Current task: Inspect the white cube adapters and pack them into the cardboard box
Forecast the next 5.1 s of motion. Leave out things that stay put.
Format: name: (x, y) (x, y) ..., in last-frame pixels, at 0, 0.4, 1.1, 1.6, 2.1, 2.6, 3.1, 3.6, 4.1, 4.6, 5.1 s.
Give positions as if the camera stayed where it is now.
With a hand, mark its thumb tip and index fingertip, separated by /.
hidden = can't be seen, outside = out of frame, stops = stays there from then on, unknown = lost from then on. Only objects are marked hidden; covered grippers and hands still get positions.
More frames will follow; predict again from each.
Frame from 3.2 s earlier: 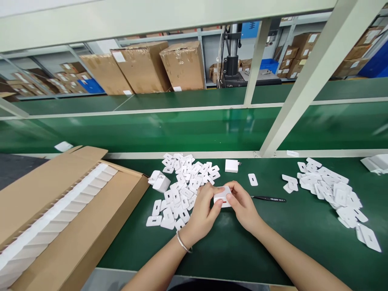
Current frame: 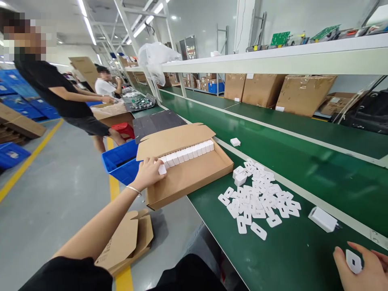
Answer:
white cube adapter: (162, 170) (159, 172) (165, 176) (172, 180) stops
white cube adapter: (235, 142) (235, 142) (235, 142) (281, 169) (305, 180) (327, 246) (313, 235) (323, 237) (331, 238) (327, 244) (326, 245)
white slotted cover plate: hidden hidden (349, 256) (351, 260) (359, 260) (361, 256) (311, 241) (309, 240) (312, 246) (308, 250) (307, 250)
left hand: (165, 173)/(164, 165) (162, 174)/(162, 167) (198, 168)/(195, 160) (283, 166)/(269, 161) (300, 184)/(302, 169) (299, 242)/(315, 237) (292, 239)/(306, 237) (299, 235)/(311, 236) (301, 238)/(316, 227) (303, 241)/(315, 249) (301, 237)/(315, 249)

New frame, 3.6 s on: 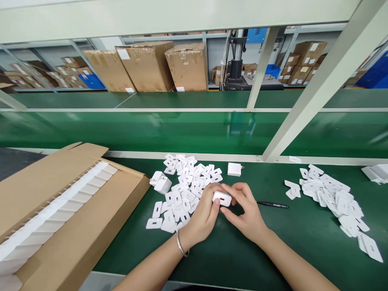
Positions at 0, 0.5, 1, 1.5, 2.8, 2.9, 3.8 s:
white slotted cover plate: (222, 199) (225, 203) (225, 207) (225, 207) (225, 209) (223, 209) hidden
left hand: (218, 198)/(226, 191) (219, 201)/(226, 181) (221, 202)/(231, 198) (219, 200)/(231, 198) (223, 199)/(233, 202) (223, 199)/(232, 202) (218, 187)/(230, 177)
right hand: (225, 203)/(223, 185) (228, 200)/(228, 186) (227, 202)/(222, 196) (226, 201)/(222, 196) (226, 199)/(223, 199) (222, 205)/(223, 200) (225, 203)/(226, 184)

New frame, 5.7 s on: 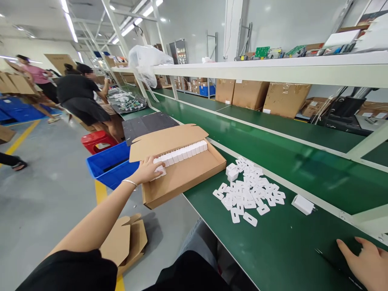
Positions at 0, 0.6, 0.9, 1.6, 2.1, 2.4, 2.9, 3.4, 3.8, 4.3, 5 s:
white cube adapter: (303, 205) (303, 205) (302, 209) (291, 221) (289, 226) (287, 220) (290, 219) (294, 221) (302, 225) (299, 224) (300, 227)
white slotted cover plate: hidden (340, 241) (336, 240) (304, 223) (308, 228) (292, 221) (291, 221) (290, 225) (300, 233) (296, 232) (297, 236)
left hand: (162, 171)/(163, 165) (254, 191)/(260, 184) (299, 215)/(303, 202) (295, 231)/(297, 216) (298, 236)/(292, 218) (283, 227)/(293, 212) (289, 218)/(291, 218) (287, 220)/(296, 217) (295, 228)/(306, 218) (294, 227)/(296, 210) (298, 227)/(293, 221)

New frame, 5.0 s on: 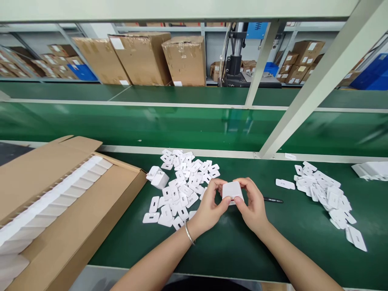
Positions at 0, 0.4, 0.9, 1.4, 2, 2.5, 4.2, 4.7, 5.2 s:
white cube adapter: (232, 192) (232, 189) (231, 189) (230, 190) (225, 186) (153, 180) (17, 247) stops
left hand: (230, 195)/(227, 187) (233, 196)/(229, 185) (228, 193)/(228, 183) (228, 193)/(225, 185) (228, 193)/(225, 172) (166, 185)/(150, 170) unknown
right hand: (234, 193)/(233, 185) (234, 187)/(233, 183) (236, 189)/(233, 181) (232, 191)/(230, 183) (229, 196)/(224, 184) (247, 174)/(255, 164) (254, 169)/(254, 167) stops

